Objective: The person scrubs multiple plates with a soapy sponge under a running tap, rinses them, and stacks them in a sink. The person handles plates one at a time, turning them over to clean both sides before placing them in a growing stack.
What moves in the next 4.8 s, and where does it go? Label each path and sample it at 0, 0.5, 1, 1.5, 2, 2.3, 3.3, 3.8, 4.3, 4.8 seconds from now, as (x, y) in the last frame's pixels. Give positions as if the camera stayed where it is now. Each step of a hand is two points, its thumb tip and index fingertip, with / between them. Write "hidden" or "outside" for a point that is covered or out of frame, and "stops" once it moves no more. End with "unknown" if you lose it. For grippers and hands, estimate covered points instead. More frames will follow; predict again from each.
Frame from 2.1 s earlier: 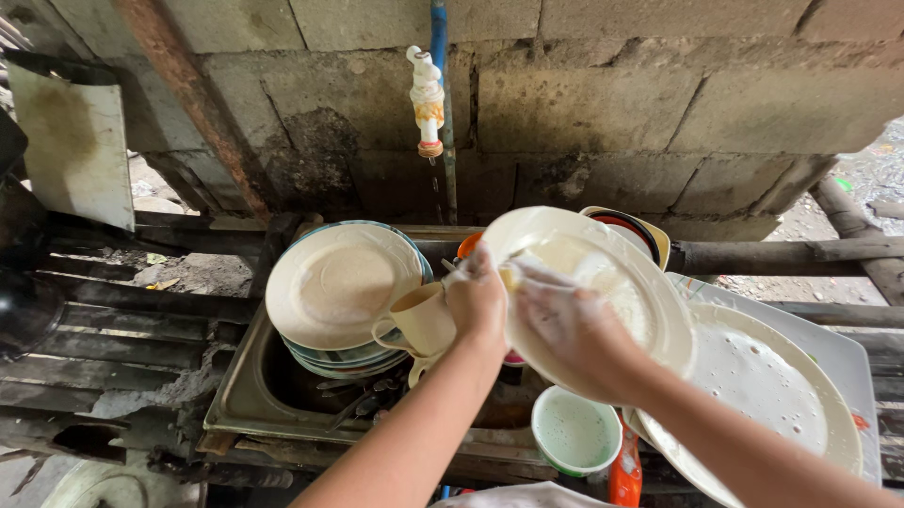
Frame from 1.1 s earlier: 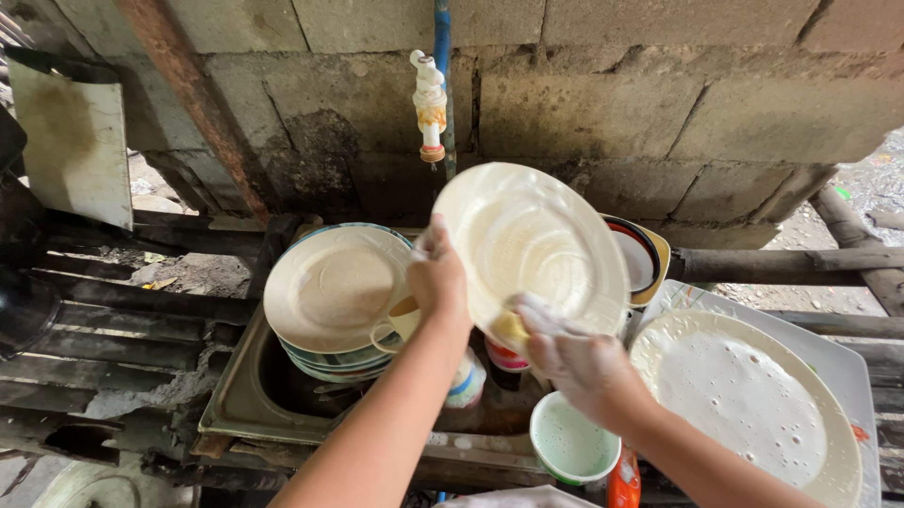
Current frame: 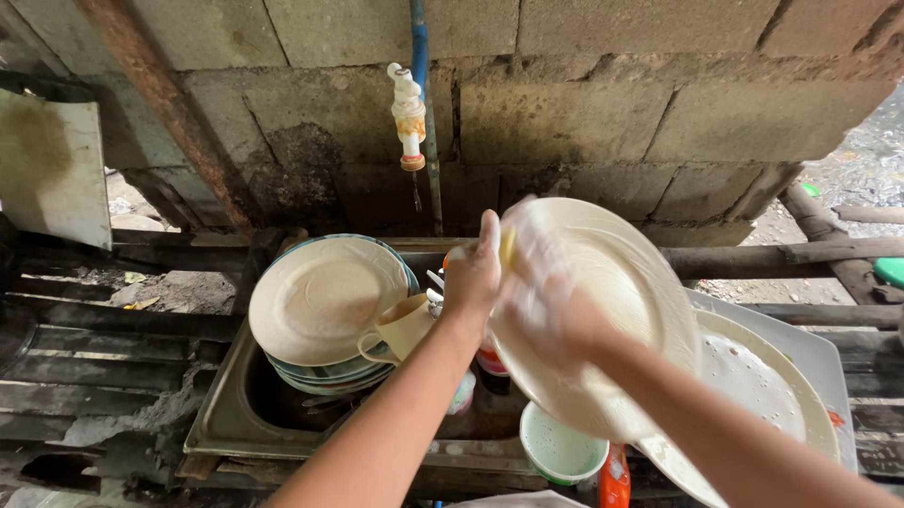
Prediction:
cream dinner plate: (593, 313) (581, 258) (577, 298) (529, 263) (528, 258) (503, 249) (509, 265) (562, 283) (537, 275) (527, 266)
yellow and green sponge: (510, 247) (673, 248) (666, 217) (545, 293) (519, 322) (547, 419) (572, 402) (545, 264) (544, 275) (595, 269)
left hand: (489, 220)/(502, 261) (468, 215)/(487, 233) (489, 222)/(498, 227) (429, 223)/(442, 223) (434, 213)/(451, 217) (413, 209)/(424, 213) (422, 217)/(438, 220) (468, 229)/(492, 250) (443, 226)/(468, 247) (435, 229)/(461, 235)
right hand: (513, 311)/(526, 257) (652, 250)/(660, 250) (670, 216)/(656, 228) (568, 314)/(550, 269) (536, 343)/(526, 304) (585, 441)/(550, 422) (576, 417)/(569, 407) (558, 284)/(562, 274) (556, 300)/(545, 280) (592, 269)/(593, 255)

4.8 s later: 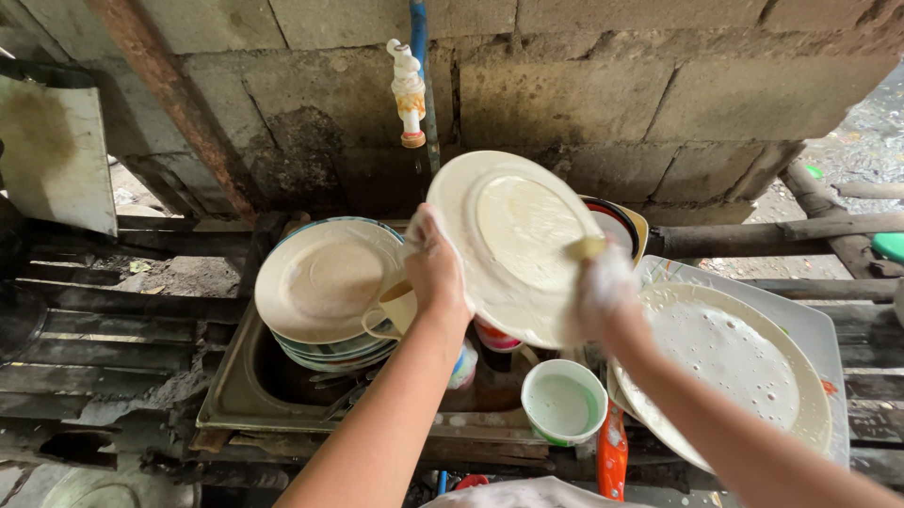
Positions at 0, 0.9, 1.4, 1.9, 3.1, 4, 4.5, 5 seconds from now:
cream dinner plate: (520, 248) (554, 232) (605, 261) (566, 282) (581, 346) (580, 352) (537, 286) (481, 284)
yellow and green sponge: (588, 250) (657, 180) (719, 207) (489, 299) (486, 217) (494, 224) (487, 192) (485, 242)
left hand: (427, 213)/(453, 219) (425, 207)/(439, 212) (483, 275)/(504, 278) (448, 256)/(461, 254) (507, 274)/(505, 259) (510, 274)/(513, 258) (414, 242)/(436, 245) (367, 256)/(393, 262)
right hand: (584, 249)/(586, 236) (663, 191)/(664, 187) (751, 189)/(727, 190) (538, 307)/(537, 285) (500, 211)/(505, 201) (516, 210)/(528, 210) (489, 234)/(486, 199) (483, 263)/(478, 236)

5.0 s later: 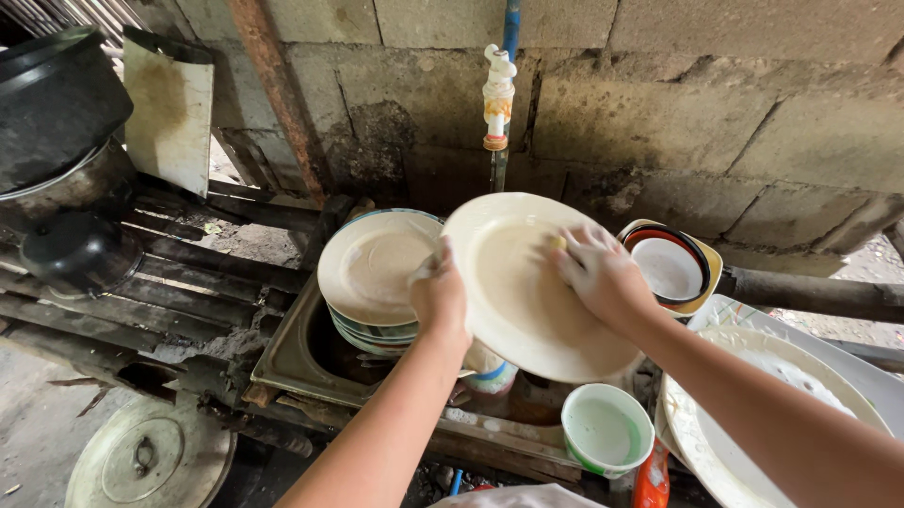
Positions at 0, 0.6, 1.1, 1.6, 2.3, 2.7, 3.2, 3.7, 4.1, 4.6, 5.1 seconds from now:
cream dinner plate: (544, 288) (420, 231) (372, 249) (393, 260) (407, 261) stops
cream dinner plate: (770, 416) (770, 416) (770, 416) (770, 416) (770, 416) (770, 416) (770, 416) (770, 416) (813, 430) (815, 399) (805, 380)
yellow and green sponge: (559, 246) (512, 285) (595, 295) (593, 299) (612, 402) (614, 405) (700, 408) (799, 425) (827, 415) (820, 380) (809, 246)
left hand: (443, 241)/(464, 251) (331, 242)/(358, 241) (333, 275)/(329, 276) (343, 297)/(328, 306) (603, 379)/(603, 380) (592, 390)/(614, 394) (638, 373)/(639, 379) (725, 405)/(691, 345) (716, 393)/(679, 343) (745, 335)/(725, 295) (718, 258)/(709, 260)
right hand: (554, 266)/(553, 238) (516, 296)/(511, 285) (602, 305)/(603, 303) (601, 309)/(600, 308) (617, 448)/(605, 428) (611, 443)/(599, 427) (751, 406)/(729, 392) (855, 429)/(821, 423) (882, 420)/(846, 414) (850, 380)/(834, 375) (790, 259)/(814, 239)

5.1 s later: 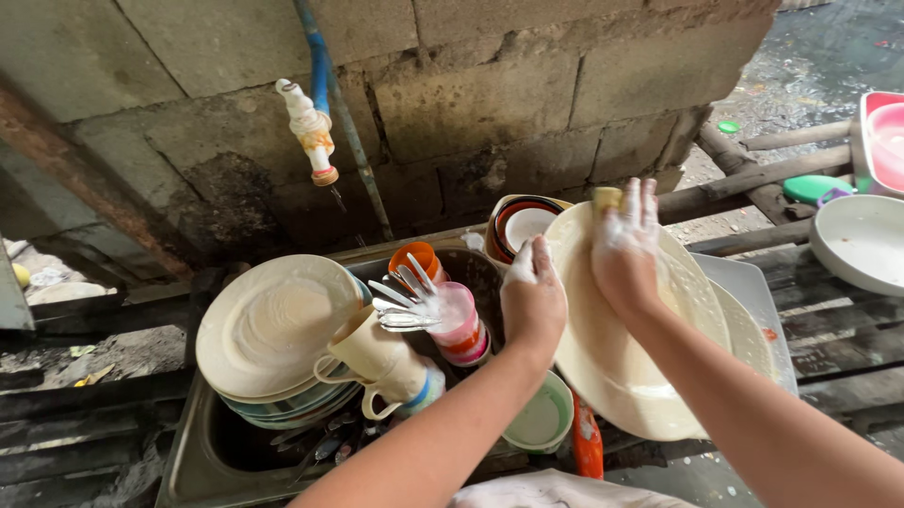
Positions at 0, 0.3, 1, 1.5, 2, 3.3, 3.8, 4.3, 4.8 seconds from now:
cream dinner plate: (636, 319) (542, 257) (585, 298) (596, 273) (608, 278) (616, 338) (591, 282) (589, 294) (503, 272)
yellow and green sponge: (607, 202) (513, 292) (497, 215) (624, 170) (619, 173) (549, 196) (587, 165) (538, 201) (554, 263)
left hand: (538, 238)/(538, 237) (453, 215)/(455, 216) (481, 215)/(502, 248) (535, 239)/(530, 222) (533, 241)/(546, 222) (543, 263)/(549, 257) (494, 210)/(505, 217) (472, 227)/(498, 246) (403, 219)/(425, 237)
right hand: (598, 217)/(609, 194) (530, 314)/(517, 289) (512, 243)/(507, 217) (616, 146)/(620, 152) (604, 149)/(609, 158) (562, 189)/(566, 183) (592, 182)/(592, 173) (533, 210)/(538, 179) (568, 275)/(568, 252)

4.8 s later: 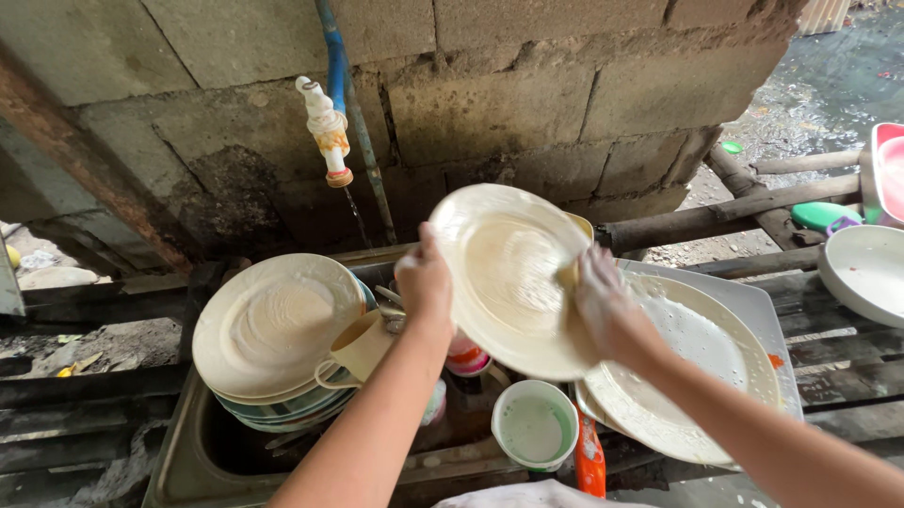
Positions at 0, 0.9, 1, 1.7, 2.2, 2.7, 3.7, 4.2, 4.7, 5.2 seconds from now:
cream dinner plate: (517, 281) (586, 308) (569, 286) (559, 236) (565, 287) (557, 303) (562, 309) (510, 263) (534, 255) (557, 314)
yellow and green sponge: (571, 275) (526, 218) (488, 292) (695, 188) (517, 222) (512, 257) (580, 193) (511, 346) (653, 173) (657, 260)
left hand: (423, 222)/(443, 241) (479, 223)/(497, 254) (462, 210)/(482, 235) (446, 210)/(458, 240) (472, 210)/(482, 237) (451, 235)/(467, 236) (464, 230)/(483, 237) (405, 226)/(427, 233) (387, 262)/(432, 269) (444, 310)/(460, 307)
right hand: (584, 287)/(586, 265) (520, 251)/(534, 200) (488, 343)/(488, 273) (698, 186)/(695, 181) (522, 275)/(512, 240) (538, 304)/(543, 297) (579, 197)/(579, 221) (525, 367)/(514, 342) (679, 161)/(642, 188) (689, 219)/(669, 225)

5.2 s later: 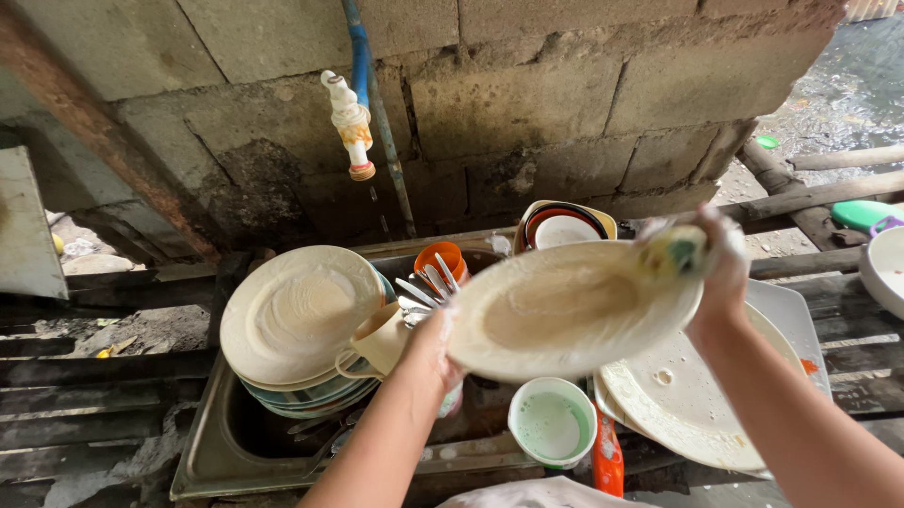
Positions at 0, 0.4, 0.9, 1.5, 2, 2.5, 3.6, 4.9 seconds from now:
cream dinner plate: (572, 308) (575, 313) (512, 280) (598, 341) (608, 345) (600, 364) (605, 347) (588, 315)
yellow and green sponge: (675, 254) (491, 290) (499, 305) (492, 235) (525, 204) (531, 220) (538, 205) (528, 216)
left hand: (458, 303)/(474, 299) (456, 262)/(484, 275) (406, 249)/(425, 246) (527, 272)/(531, 260) (528, 259)/(533, 256) (538, 267)/(548, 255) (525, 265)/(535, 260) (468, 244)/(497, 266)
right hand: (710, 213)/(689, 218) (569, 332)/(567, 312) (510, 320)/(502, 298) (498, 207)/(503, 208) (528, 180)/(537, 195) (550, 187)/(565, 211) (549, 181)/(563, 208) (538, 222)/(516, 194)

